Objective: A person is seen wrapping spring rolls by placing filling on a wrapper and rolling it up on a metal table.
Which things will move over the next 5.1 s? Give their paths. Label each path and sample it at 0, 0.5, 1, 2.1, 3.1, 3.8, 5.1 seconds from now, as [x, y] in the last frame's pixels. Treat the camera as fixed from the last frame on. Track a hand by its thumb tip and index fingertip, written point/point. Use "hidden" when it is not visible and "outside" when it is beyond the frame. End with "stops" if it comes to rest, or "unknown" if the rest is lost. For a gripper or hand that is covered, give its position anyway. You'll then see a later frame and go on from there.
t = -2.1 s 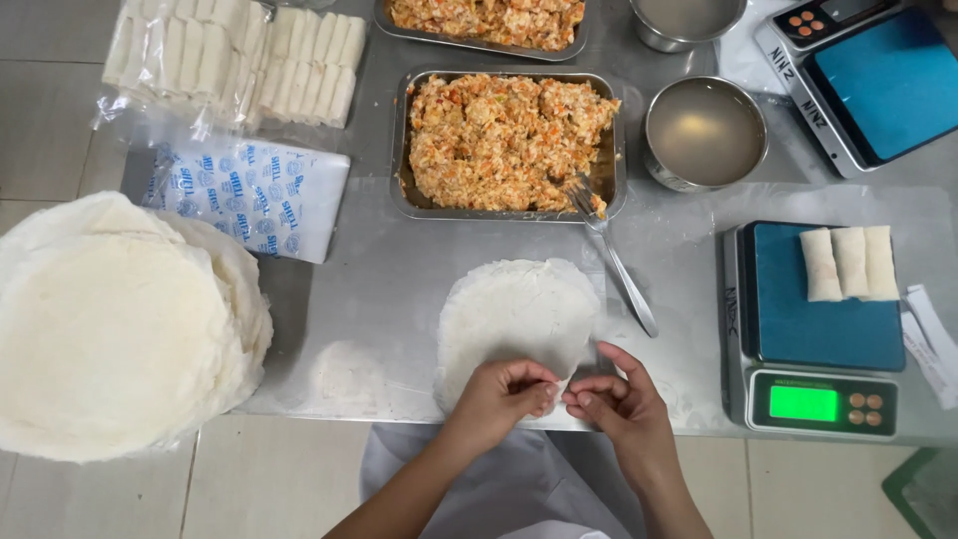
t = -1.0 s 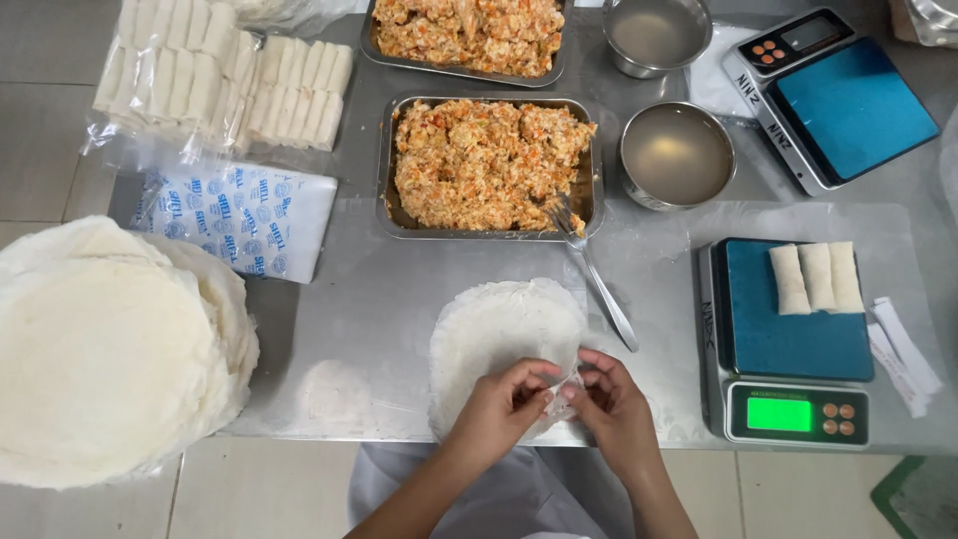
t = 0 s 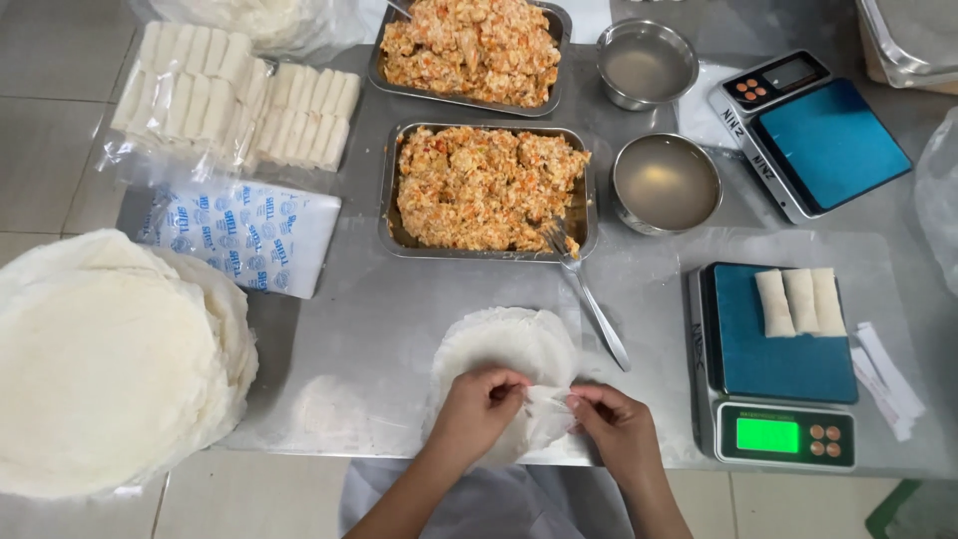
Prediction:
thin white spring roll wrapper: [504, 367] [506, 370] [498, 374] [492, 390] [486, 385] [503, 400] [521, 399]
left hand: [527, 386]/[532, 390] [545, 390]/[563, 385] [541, 388]/[543, 387] [538, 377]/[540, 373] [539, 401]/[531, 377] [516, 402]/[517, 381] [516, 365]/[517, 349]
right hand: [568, 399]/[566, 391] [560, 404]/[562, 389] [563, 391]/[559, 403] [554, 372]/[564, 367] [537, 383]/[549, 382] [541, 398]/[552, 387] [525, 360]/[532, 346]

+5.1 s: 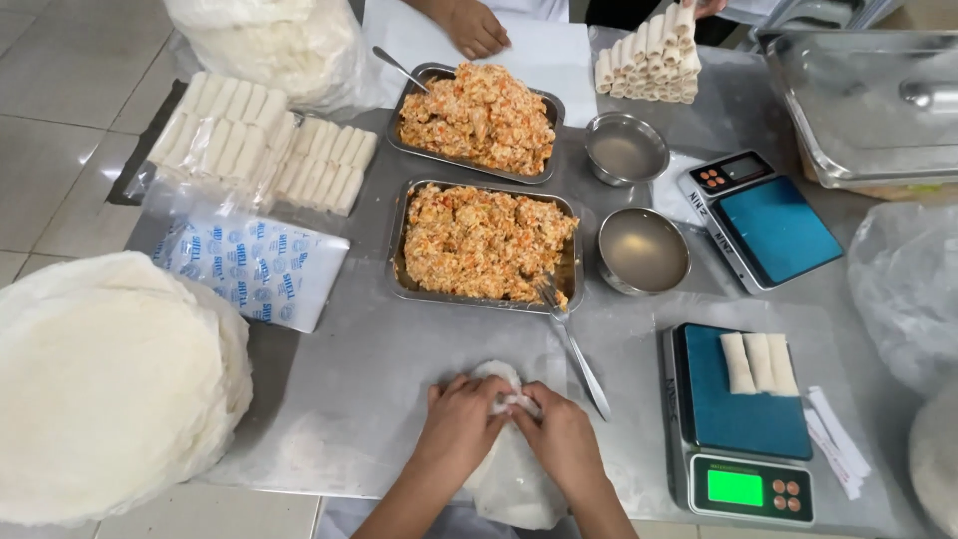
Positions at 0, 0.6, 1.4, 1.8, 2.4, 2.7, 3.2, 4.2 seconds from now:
thin white spring roll wrapper: [512, 446] [508, 440] [485, 414] [455, 372] stops
metal fork: [575, 350] [575, 350] [575, 350] [568, 332] [516, 288] [495, 293] [460, 275] [509, 427]
left hand: [506, 415]/[507, 399] [485, 396]/[491, 385] [131, 341]/[79, 305] [415, 344]/[399, 311] [408, 296]/[399, 287] [412, 295]/[403, 288] [412, 294]/[403, 285] [438, 441]/[436, 445]
right hand: [513, 410]/[521, 397] [542, 393]/[535, 385] [548, 373]/[546, 380] [604, 382]/[607, 367] [555, 324]/[532, 309] [537, 316]/[512, 310] [499, 293]/[474, 288] [550, 439]/[522, 429]

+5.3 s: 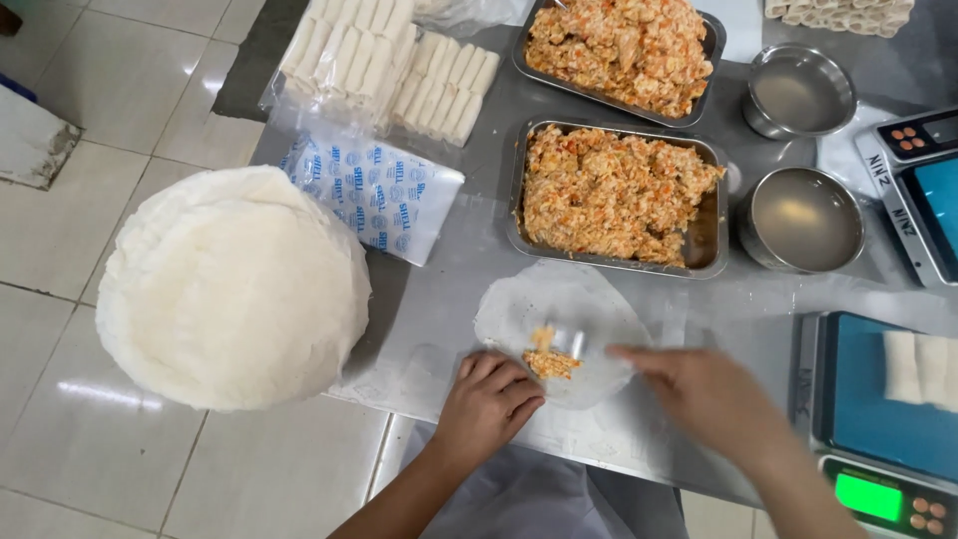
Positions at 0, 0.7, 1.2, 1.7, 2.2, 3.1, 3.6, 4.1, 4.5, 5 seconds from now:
thin white spring roll wrapper: [563, 332] [556, 358] [545, 350] [529, 365] [566, 362] [558, 340] [564, 401] [566, 411] [564, 396] [563, 394]
metal fork: [599, 347] [636, 324] [713, 298] stops
left hand: [542, 396]/[539, 395] [538, 418]/[534, 415] [537, 371]/[537, 359] [503, 370]/[503, 365] [543, 382]/[559, 377] [546, 383]/[569, 375] [559, 440]/[570, 436] [561, 437]/[557, 425] [553, 414]/[552, 400] [549, 400]/[554, 380]
right hand: [650, 374]/[613, 347] [689, 367]/[646, 316] [553, 381]/[544, 372] [546, 382]/[541, 376] [546, 388]/[549, 320] [751, 266]/[776, 233] [575, 424]/[551, 352] [562, 442]/[562, 423] [567, 420]/[566, 403] [574, 413]/[576, 390]

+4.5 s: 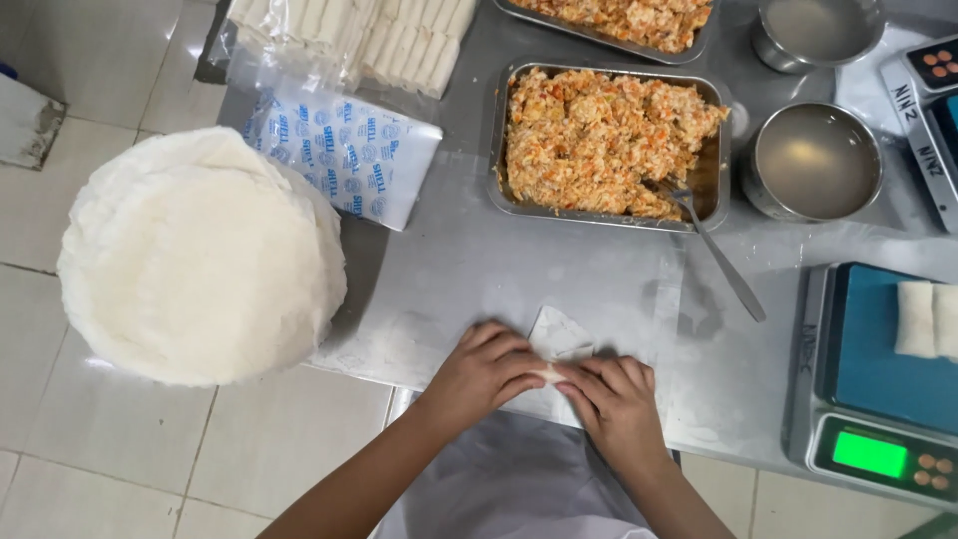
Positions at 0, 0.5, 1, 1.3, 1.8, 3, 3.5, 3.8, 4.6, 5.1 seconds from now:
thin white spring roll wrapper: [554, 359] [553, 358] [561, 331] [588, 365] [865, 292] [902, 304] stops
thin white spring roll wrapper: hidden hidden hidden hidden hidden [488, 347] [564, 318] [558, 339] [543, 363] [545, 352]
left hand: [544, 378]/[543, 364] [540, 364]/[545, 343] [547, 335]/[563, 314] [586, 367]/[564, 351] [539, 370]/[537, 366] [431, 286]/[453, 289] [535, 308]/[536, 278] [527, 306]/[524, 312] [505, 356]/[519, 327] [501, 312]/[504, 281]
right hand: [559, 384]/[557, 366] [567, 376]/[568, 353] [582, 351]/[571, 318] [587, 374]/[585, 343] [855, 308]/[911, 264] [606, 405]/[592, 393] [581, 383]/[579, 346] [609, 402]/[583, 378] [580, 387]/[567, 379] [537, 402]/[517, 372]

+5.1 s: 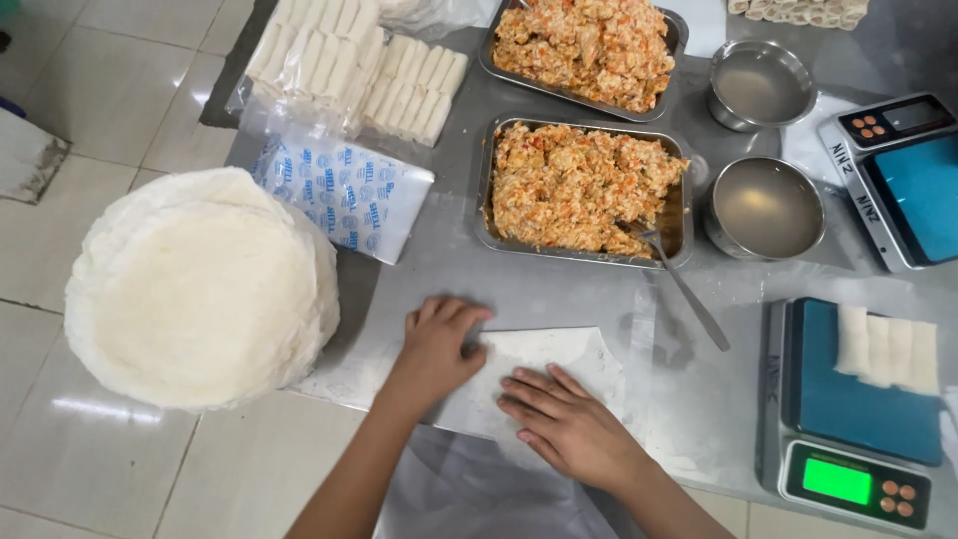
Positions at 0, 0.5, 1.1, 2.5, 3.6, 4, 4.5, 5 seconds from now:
thin white spring roll wrapper: [527, 382] [519, 374] [524, 335] [524, 335] [526, 336] [525, 338] [527, 337] [518, 353]
metal fork: [681, 286] [681, 286] [710, 246] [554, 236] [624, 276] [578, 250] [614, 410] [590, 354]
left hand: [486, 343]/[490, 314] [495, 318]/[482, 321] [463, 250]/[468, 234] [490, 242]/[484, 227] [477, 399]/[498, 396] [488, 395]/[498, 397] [496, 400]/[497, 398] [502, 421]/[505, 418]
right hand: [519, 430]/[500, 400] [541, 364]/[536, 326] [734, 297]/[717, 259] [601, 258]/[564, 242] [656, 317]/[628, 286] [643, 275]/[595, 254] [671, 438]/[633, 413] [648, 415]/[610, 355]

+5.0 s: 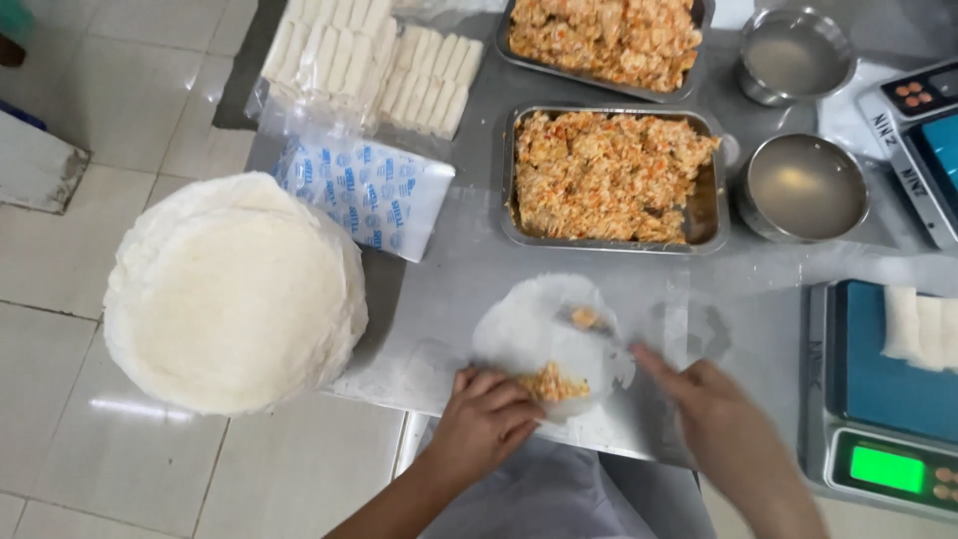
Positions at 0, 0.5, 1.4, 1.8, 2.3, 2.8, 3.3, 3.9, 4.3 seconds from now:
thin white spring roll wrapper: [549, 344] [545, 333] [542, 340] [572, 341] [557, 338] [567, 376] [563, 383] [563, 374] [555, 365]
metal fork: [626, 343] [702, 280] stops
left hand: [538, 413]/[541, 410] [551, 370]/[552, 356] [491, 373]/[517, 358] [553, 385]/[588, 371] [563, 387]/[569, 368] [560, 415]/[573, 409] [563, 426]/[561, 403] [555, 401]/[544, 372] [556, 365]/[554, 364]
right hand: [687, 402]/[644, 343] [562, 388]/[550, 352] [529, 375]/[524, 349] [619, 388]/[621, 385] [631, 364]/[652, 299] [600, 418]/[581, 341] [567, 440]/[578, 388] [570, 405]/[567, 384] [562, 380]/[561, 361]

